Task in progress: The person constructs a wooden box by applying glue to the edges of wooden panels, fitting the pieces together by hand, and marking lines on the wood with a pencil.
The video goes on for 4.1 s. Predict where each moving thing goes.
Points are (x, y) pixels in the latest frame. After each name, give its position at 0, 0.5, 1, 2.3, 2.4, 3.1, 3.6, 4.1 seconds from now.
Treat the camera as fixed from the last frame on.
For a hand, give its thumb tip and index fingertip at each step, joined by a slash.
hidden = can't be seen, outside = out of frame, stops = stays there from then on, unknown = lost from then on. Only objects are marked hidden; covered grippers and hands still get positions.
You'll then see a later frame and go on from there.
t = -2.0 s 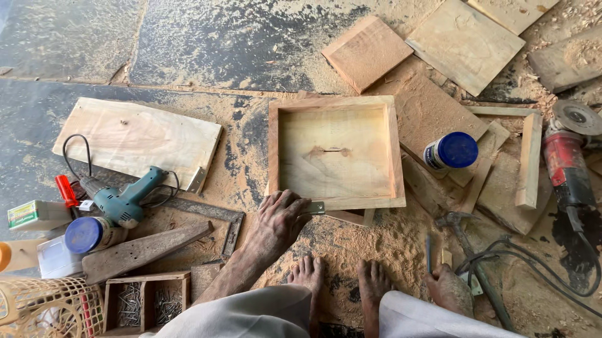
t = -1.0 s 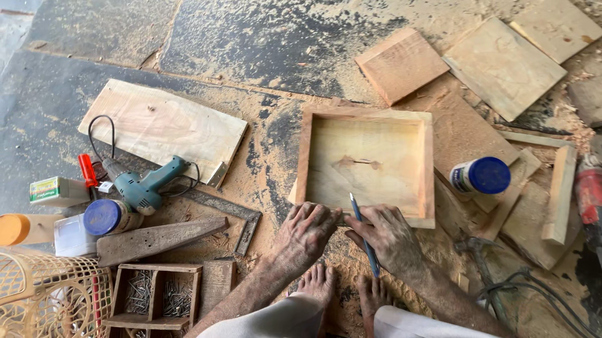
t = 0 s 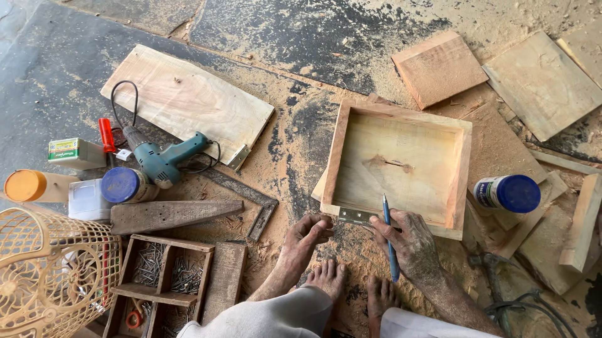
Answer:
blue pencil: (389, 238) (391, 238) (391, 239) (425, 240) (423, 240) (423, 239) (354, 186) (349, 186)
left hand: (323, 223)/(329, 223) (356, 251)/(358, 222) (352, 237)/(359, 206) (352, 234)/(358, 203) (352, 234)/(357, 204) (350, 243)/(355, 205) (351, 237)/(356, 218) (351, 237)/(355, 222)
right hand: (377, 238)/(373, 217) (377, 239)/(374, 217) (378, 241)/(374, 219) (403, 236)/(400, 224) (401, 236)/(398, 224) (402, 233)/(398, 224) (345, 201)/(349, 200) (340, 200)/(347, 197)

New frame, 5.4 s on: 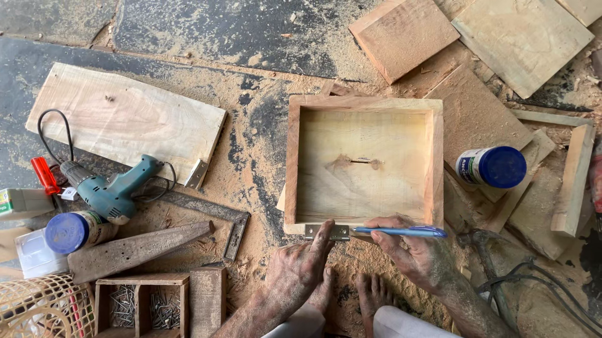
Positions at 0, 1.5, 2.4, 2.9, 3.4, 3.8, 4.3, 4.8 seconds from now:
blue pencil: (399, 231) (444, 243) (486, 263) (462, 268) (453, 254) (433, 244) (429, 247) (465, 249)
metal hinge: (326, 232) (266, 244) stops
metal hinge: (197, 175) (197, 175) (377, 223) (398, 223) (392, 222) (397, 225) (382, 225) (384, 226)
left hand: (323, 257)/(325, 216) (319, 296)/(328, 264) (357, 239)/(368, 232) (390, 241)/(396, 231) (398, 242)/(401, 228) (399, 247)/(407, 229) (387, 247)/(384, 221) (389, 242)/(386, 222)
right hand: (378, 236)/(370, 228) (432, 232)/(427, 219) (475, 253)/(468, 235) (466, 274)/(459, 248) (432, 250)/(444, 228) (421, 247)/(418, 228) (420, 249)/(416, 226) (438, 243)/(449, 227)

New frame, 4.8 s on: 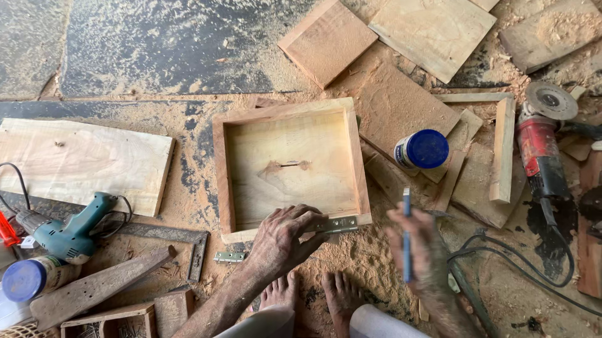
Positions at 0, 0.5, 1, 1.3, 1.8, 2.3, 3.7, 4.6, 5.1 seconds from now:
blue pencil: (407, 235) (377, 242) (375, 237) (375, 237) (426, 240) (415, 240) (427, 237) (395, 244) (433, 231)
left hand: (327, 238)/(324, 220) (332, 242)/(328, 225) (333, 241)/(328, 222) (341, 243)/(334, 214) (343, 236)/(337, 218) stops
right hand: (386, 233)/(389, 216) (370, 244)/(361, 223) (368, 241)/(356, 219) (367, 241)/(356, 218) (405, 232)/(409, 217) (394, 233)/(392, 221) (406, 232)/(404, 218) (380, 242)/(374, 224) (410, 230)/(402, 221)

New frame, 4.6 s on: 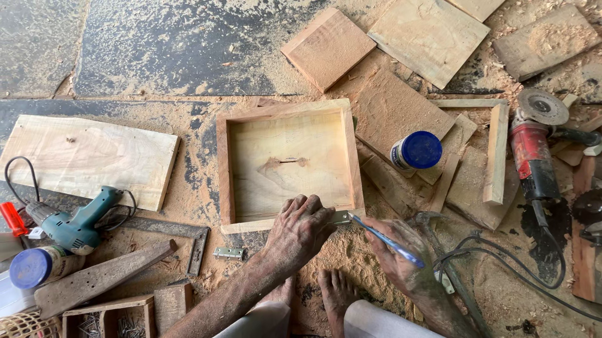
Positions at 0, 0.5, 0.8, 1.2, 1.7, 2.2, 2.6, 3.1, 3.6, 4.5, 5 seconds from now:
blue pencil: (386, 240) (421, 227) (408, 236) (350, 236) (330, 244) (328, 256) (409, 215) (391, 227) (389, 238) (424, 222) (397, 282)
metal hinge: (339, 217) (339, 217) (340, 218) (323, 224) (328, 222) (334, 221) (338, 219) (335, 221) (336, 220) (337, 228) (254, 258)
left hand: (334, 230)/(331, 212) (335, 229)/(332, 212) (335, 231)/(331, 211) (332, 233)/(330, 213) (331, 239)/(330, 212) (330, 239)/(331, 215) (336, 235)/(331, 213) (336, 233)/(331, 215) (335, 235)/(331, 214) (326, 237)/(336, 233) (251, 258)/(250, 253)
right hand: (371, 238)/(366, 221) (400, 226)/(392, 217) (387, 233)/(379, 225) (332, 238)/(329, 222) (321, 247)/(315, 226) (318, 250)/(317, 229) (386, 216)/(382, 208) (372, 226)/(367, 215) (371, 236)/(366, 222) (407, 231)/(394, 235) (399, 287)/(410, 275)

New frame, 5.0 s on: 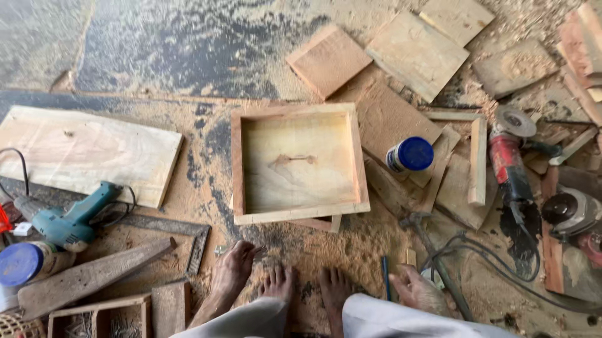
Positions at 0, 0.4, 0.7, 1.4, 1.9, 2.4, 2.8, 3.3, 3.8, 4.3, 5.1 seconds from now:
shallow wooden box lid: (299, 163) (299, 163) (304, 162) (295, 156) (279, 160) (299, 161) (283, 165) (252, 140) (208, 46) (220, 46) (204, 62)
deep wooden box: (315, 223) (315, 223) (315, 223) (315, 223) (315, 223) (315, 223) (303, 221) (251, 150) (231, 96) (208, 58) (208, 58)
red circular saw: (576, 220) (576, 220) (576, 220) (576, 220) outside (569, 204) (569, 204) (569, 204) (569, 204) (569, 204) (592, 229)
left hand: (255, 250)/(253, 246) (230, 187)/(218, 175) (264, 174)/(245, 142) (254, 167)/(241, 159) (242, 171)/(234, 158) (255, 166)/(230, 136) (239, 177)/(229, 175) (204, 157)/(194, 154) (185, 67)/(168, 62) (230, 84)/(225, 85) (192, 103)/(183, 108)
right hand: (393, 280)/(402, 271) (378, 274)/(373, 264) (340, 266)/(334, 255) (455, 251)/(457, 242) outside (337, 275)/(345, 267) (329, 244)/(346, 208) (291, 191)/(296, 180) (343, 158)/(343, 146) (508, 224)/(526, 218) (565, 205)/(587, 204)

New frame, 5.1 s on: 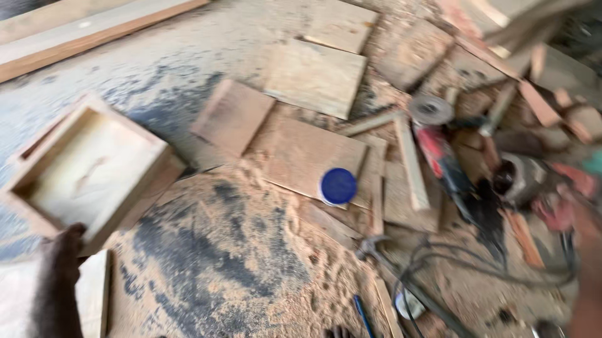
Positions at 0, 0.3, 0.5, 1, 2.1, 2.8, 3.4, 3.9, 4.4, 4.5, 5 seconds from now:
shallow wooden box lid: (87, 175) (158, 237) (222, 241) (213, 237) (217, 237) (207, 242) (212, 243) (202, 246) (197, 247) stops
red circular saw: (544, 188) (537, 205) (507, 237) (359, 313) (310, 311) (331, 291) outside outside (155, 326) stops
left hand: (92, 221)/(87, 229) (125, 295)/(120, 296) (184, 293)/(161, 284) (156, 268)/(172, 273) (189, 280)/(175, 280) (176, 284)/(158, 281) (187, 301)/(176, 277) (191, 306)/(181, 284) stops
right hand: (511, 166)/(532, 155) (342, 293)/(347, 277) outside/(326, 318) (406, 281)/(396, 258) (356, 282)/(358, 283) (370, 267)/(367, 271) (242, 306)/(250, 285) (187, 297)/(196, 288) (188, 284)/(197, 277) stops

